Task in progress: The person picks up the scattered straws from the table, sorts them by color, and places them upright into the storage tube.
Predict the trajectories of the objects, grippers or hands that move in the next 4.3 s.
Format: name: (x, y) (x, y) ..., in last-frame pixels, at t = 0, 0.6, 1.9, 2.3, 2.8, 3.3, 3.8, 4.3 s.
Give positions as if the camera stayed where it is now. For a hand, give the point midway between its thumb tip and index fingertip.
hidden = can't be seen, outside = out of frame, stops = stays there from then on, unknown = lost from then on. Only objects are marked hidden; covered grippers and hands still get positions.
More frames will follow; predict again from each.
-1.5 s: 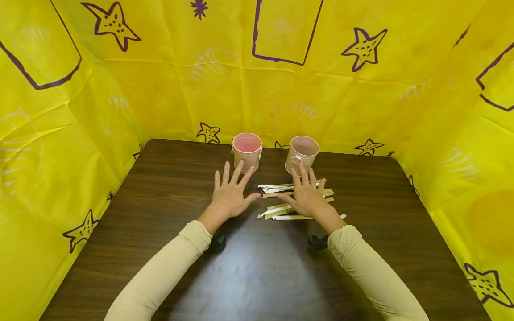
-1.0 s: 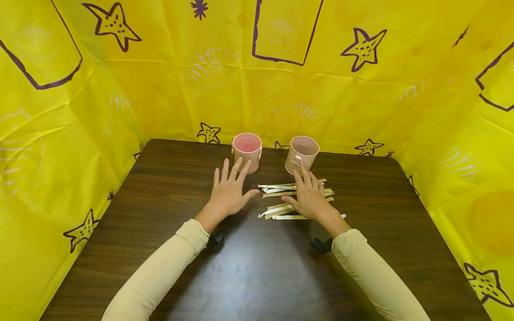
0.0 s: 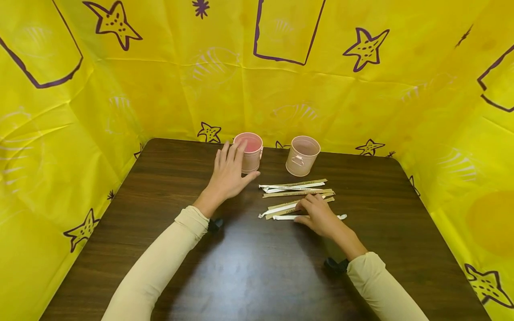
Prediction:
white paper-wrapped straw: (309, 218) (309, 218) (312, 220) (307, 216) (299, 186) (301, 163) (296, 134) (273, 131)
left hand: (250, 156) (246, 142) stops
right hand: (294, 217) (293, 223) (295, 224) (291, 214) (288, 187) (297, 162) (300, 128) (276, 123)

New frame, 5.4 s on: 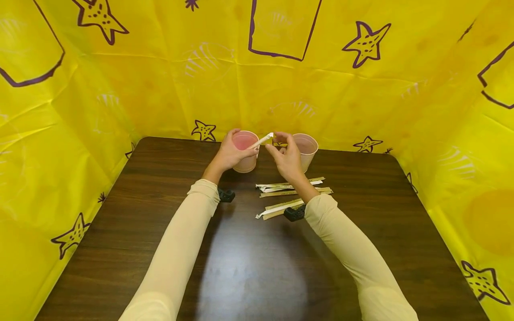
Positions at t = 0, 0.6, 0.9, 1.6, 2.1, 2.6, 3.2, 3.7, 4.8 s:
white paper-wrapped straw: (287, 206) (287, 206) (287, 206) (287, 206) (292, 209) (293, 208) (293, 186) (289, 158) (274, 137)
right hand: (268, 139) (276, 178) (281, 195) (284, 206) (281, 210) (282, 210) (283, 187) (282, 158) (269, 135)

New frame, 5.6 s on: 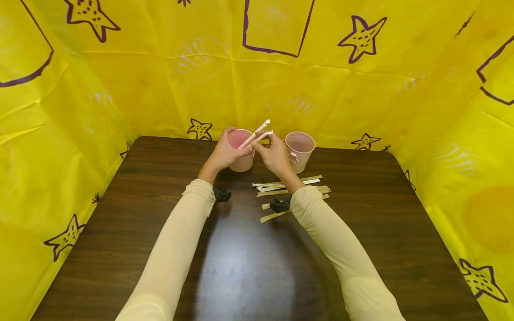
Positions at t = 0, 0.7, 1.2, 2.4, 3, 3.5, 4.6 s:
white paper-wrapped straw: (283, 185) (283, 185) (283, 185) (287, 186) (280, 169) (283, 152) (270, 131)
right hand: (251, 138) (262, 159) (269, 181) (274, 186) (274, 169) (280, 149) (268, 129)

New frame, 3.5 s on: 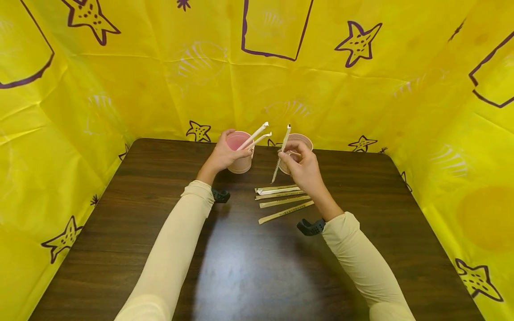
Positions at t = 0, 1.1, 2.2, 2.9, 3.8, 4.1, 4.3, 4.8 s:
white paper-wrapped straw: (282, 153) (268, 133) (254, 142) stops
right hand: (279, 150) (267, 131) (270, 134) (274, 174) (275, 194) (274, 195) (274, 195) (274, 199)

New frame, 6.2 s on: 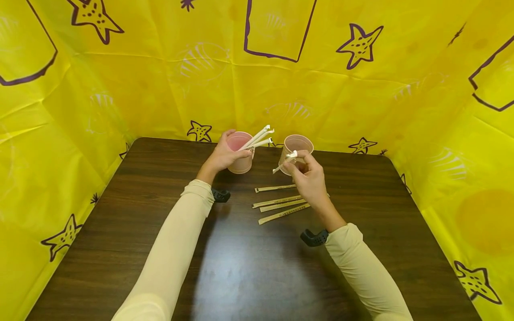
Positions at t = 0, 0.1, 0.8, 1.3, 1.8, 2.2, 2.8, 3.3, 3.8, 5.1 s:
white paper-wrapped straw: (285, 162) (286, 160) (270, 145) (258, 142) (254, 140) (253, 144) (258, 141) stops
brown paper-wrapped straw: (288, 200) (288, 200) (288, 200) (288, 200) (288, 200) (288, 200) (288, 200) (288, 200) (288, 200) (331, 186)
left hand: (239, 141) (239, 141) (239, 140) (239, 140) (239, 140) (239, 140) (240, 141) (240, 141) (243, 136) (304, 139)
right hand: (284, 162) (287, 158) (275, 144) (260, 138) (254, 135) (252, 137) (276, 176) (286, 199) (284, 200) (288, 206)

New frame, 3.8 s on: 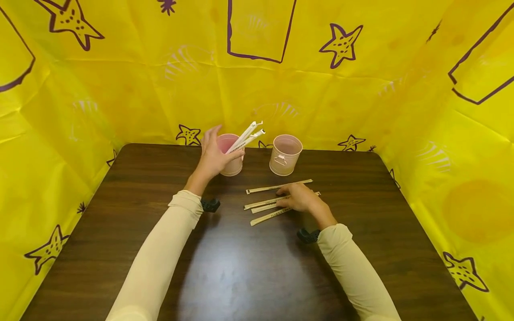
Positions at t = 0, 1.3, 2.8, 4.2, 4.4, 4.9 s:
brown paper-wrapped straw: (279, 201) (284, 201) (285, 203) (313, 158) (332, 139) (316, 141)
left hand: (230, 138) (292, 139) (289, 144) stops
right hand: (275, 200) (278, 206) (283, 204) (318, 150) (326, 136) (314, 137)

